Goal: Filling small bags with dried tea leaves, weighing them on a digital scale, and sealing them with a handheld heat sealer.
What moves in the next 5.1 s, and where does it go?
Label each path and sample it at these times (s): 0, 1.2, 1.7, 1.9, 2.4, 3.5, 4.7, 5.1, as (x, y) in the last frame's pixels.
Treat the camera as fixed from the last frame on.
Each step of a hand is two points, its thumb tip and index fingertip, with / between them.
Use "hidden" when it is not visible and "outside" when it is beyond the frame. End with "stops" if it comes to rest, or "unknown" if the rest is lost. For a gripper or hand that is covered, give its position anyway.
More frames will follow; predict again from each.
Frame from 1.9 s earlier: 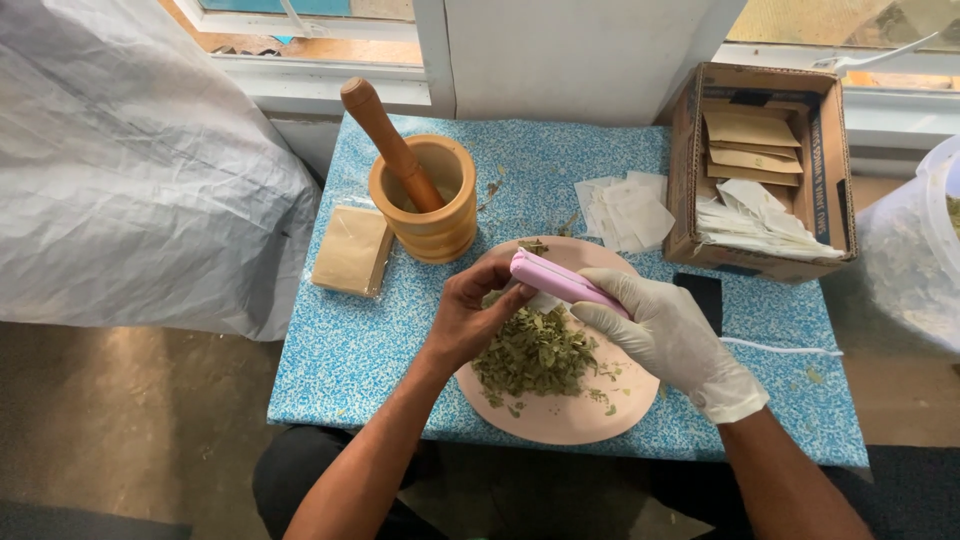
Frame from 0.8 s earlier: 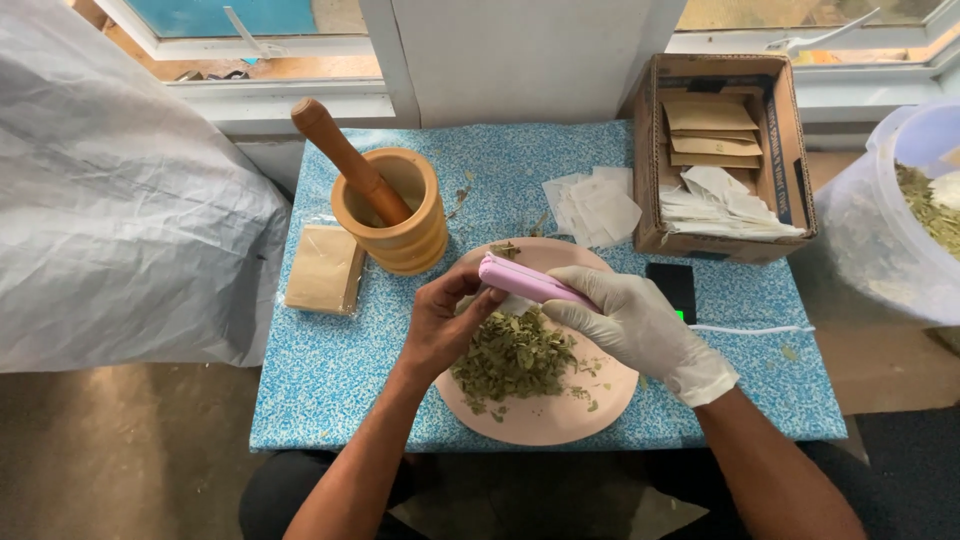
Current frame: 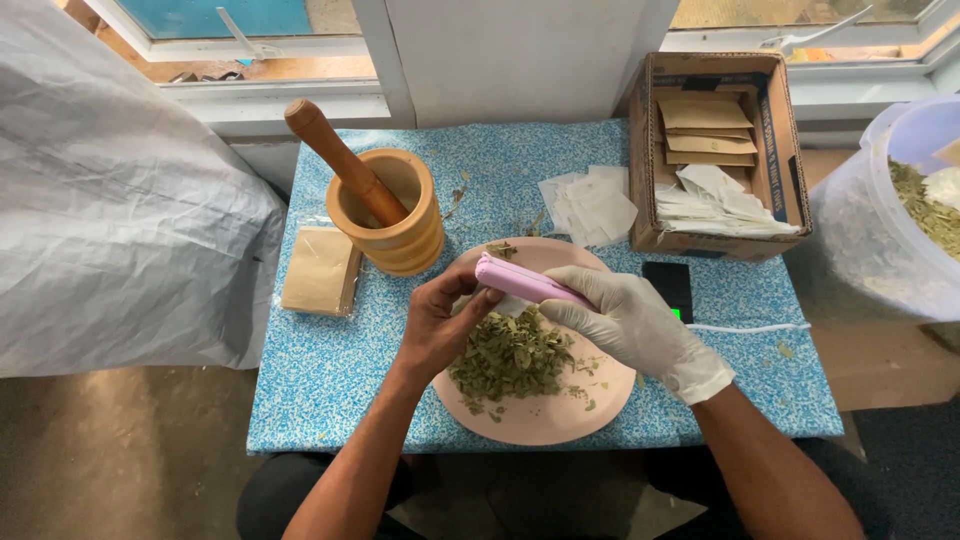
pink handheld heat sealer: (547, 289) (547, 289) (546, 290) (545, 289) (546, 290) (550, 297) (710, 269) (758, 292)
filled white tea bag: (510, 303) (511, 304) (511, 305) (510, 305) (511, 304) (514, 309) (504, 285) (502, 285)
right hand: (534, 310)/(530, 282) (538, 308)/(531, 283) (537, 308)/(531, 280) (537, 309)/(529, 282) (536, 310)/(527, 284) (543, 313)/(534, 285) (698, 288)/(706, 240) (746, 313)/(765, 274)

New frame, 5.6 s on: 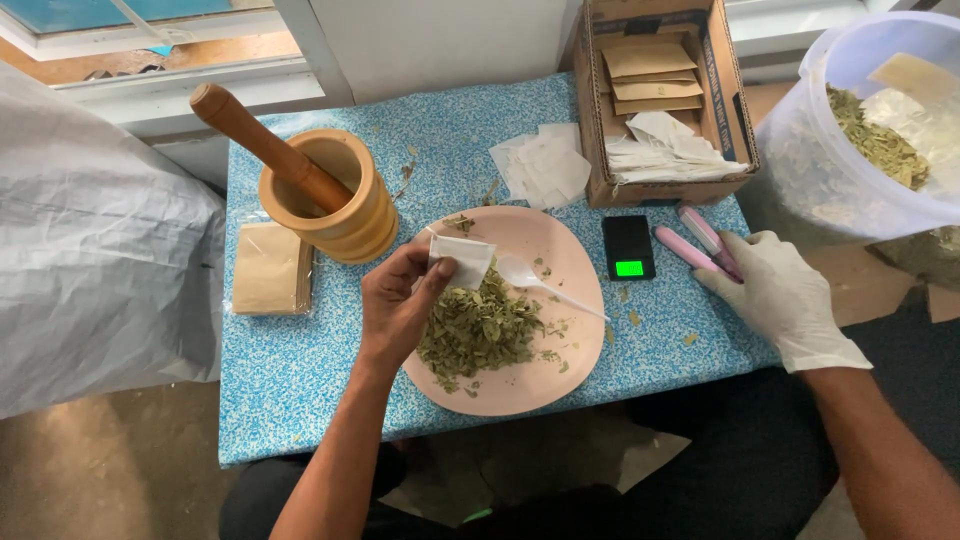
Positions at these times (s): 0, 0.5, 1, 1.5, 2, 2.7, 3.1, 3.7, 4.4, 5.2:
pink handheld heat sealer: (711, 255) (703, 254) (676, 237) (693, 261) stops
filled white tea bag: (461, 260) (459, 262) (458, 259) (458, 258) (460, 261) (475, 268) (490, 278) (491, 276) (480, 277) (597, 169)
left hand: (449, 268)/(452, 259) (446, 267)/(451, 259) (447, 267)/(450, 256) (449, 262)/(451, 257) (449, 261)/(452, 254) (463, 277)/(466, 269) (476, 285)/(479, 277) (479, 287)/(483, 284) (476, 279)/(478, 274) (458, 265)/(470, 256)
right hand: (698, 274)/(721, 255) (694, 274)/(723, 246) (668, 259)/(672, 226) (630, 275)/(646, 249) (655, 271)/(645, 259) (673, 220)/(651, 180) (542, 273)/(516, 205) (481, 294)/(454, 250) (489, 267)/(470, 233) (628, 163)/(624, 151)

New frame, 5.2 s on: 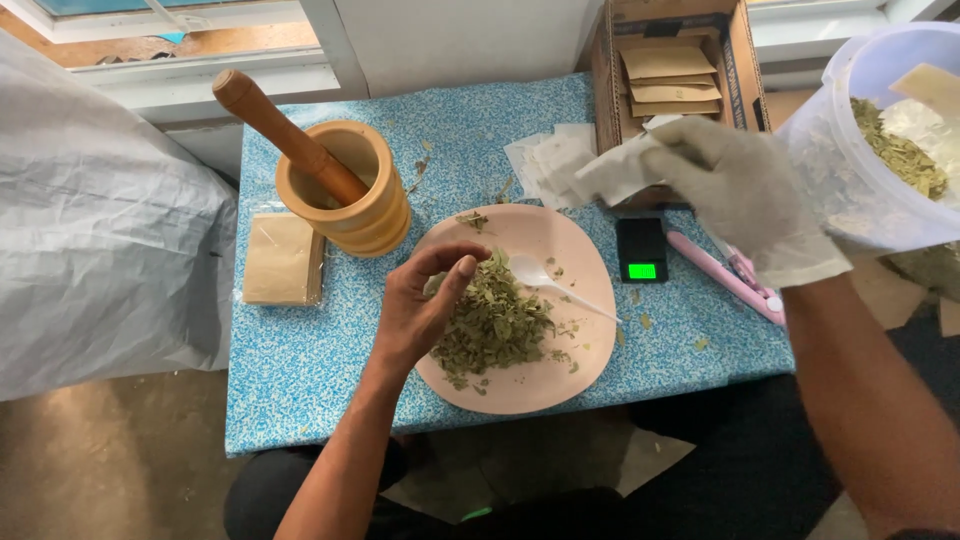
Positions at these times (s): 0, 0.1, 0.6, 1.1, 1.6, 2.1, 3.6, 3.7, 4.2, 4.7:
filled white tea bag: (618, 171) (659, 143) (695, 141) (680, 143) stops
empty white tea bag: hidden hidden hidden hidden hidden hidden (568, 161) (568, 162) (591, 139) (513, 207)
left hand: (473, 263)/(484, 255) (469, 261)/(483, 255) (463, 260)/(478, 255) (460, 259)/(475, 257) (459, 260)/(474, 256) (456, 260)/(472, 258) (452, 256)/(469, 250) (460, 264)/(473, 260) (462, 266)/(475, 261) (477, 268)/(487, 237)
right hand: (648, 166)/(643, 154) (690, 128)/(684, 122) (714, 123)/(719, 119) (701, 156)/(717, 181) (711, 129)/(715, 140) (609, 122)/(613, 128) (586, 168)/(582, 165) (596, 159)/(591, 170) (612, 116)/(595, 111) (547, 201)/(532, 156)

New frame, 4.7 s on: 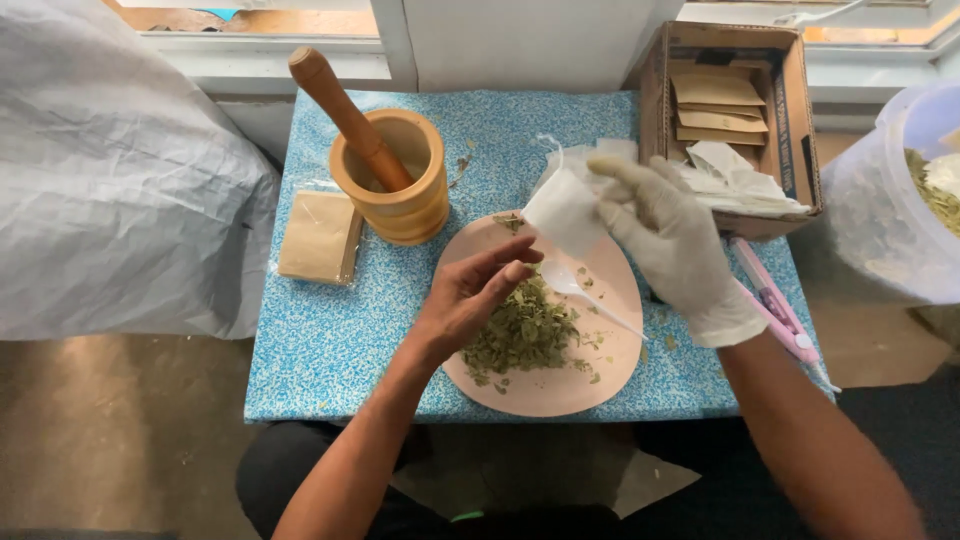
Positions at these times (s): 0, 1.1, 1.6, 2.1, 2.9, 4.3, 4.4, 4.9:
empty white tea bag: (564, 212) (525, 269) (529, 271) (537, 280) (539, 273) (541, 277) (541, 277) (527, 266)
left hand: (523, 267)/(533, 238) (534, 282)/(514, 275) (529, 284)/(514, 291) (542, 298)/(525, 284) (520, 274)/(516, 263) (519, 269)/(533, 249) (518, 268)/(533, 247) (507, 260)/(522, 232)
right hand: (598, 209)/(590, 164) (525, 274)/(531, 268) (552, 273)/(555, 266) (567, 275)/(549, 258) (570, 266)/(556, 251) (566, 283)/(563, 276) (566, 279)/(561, 272) (558, 294)/(551, 251)

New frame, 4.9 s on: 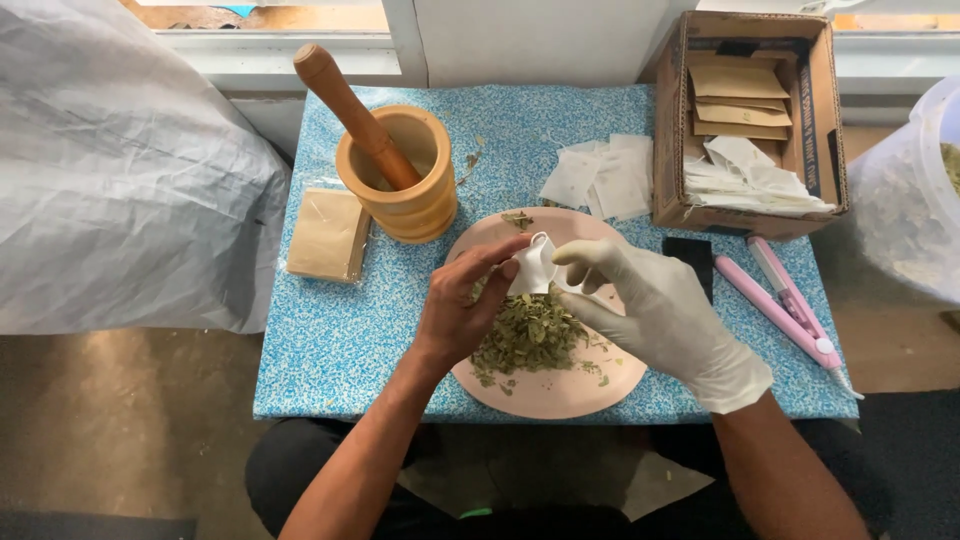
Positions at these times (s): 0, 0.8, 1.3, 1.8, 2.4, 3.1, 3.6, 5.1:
empty white tea bag: (533, 267) (527, 282) (492, 257) (496, 263) (494, 265) (497, 269) stops
white plastic spoon: (571, 280) (571, 280) (571, 280) (592, 289) (614, 373) (600, 334) (623, 319) (604, 291)
left hand: (512, 261)/(527, 233) (536, 302)/(542, 254) (501, 278)/(501, 228) (502, 283)/(506, 235) (505, 287)/(505, 237) (506, 290)/(507, 242) (511, 302)/(508, 252) (513, 305)/(508, 252)
right hand: (565, 297)/(557, 252) (548, 299)/(544, 276) (618, 320)/(633, 297) (624, 304)/(609, 283) (640, 366)/(639, 374) (623, 323)/(614, 332) (642, 305)/(617, 299) (614, 267)/(608, 249)

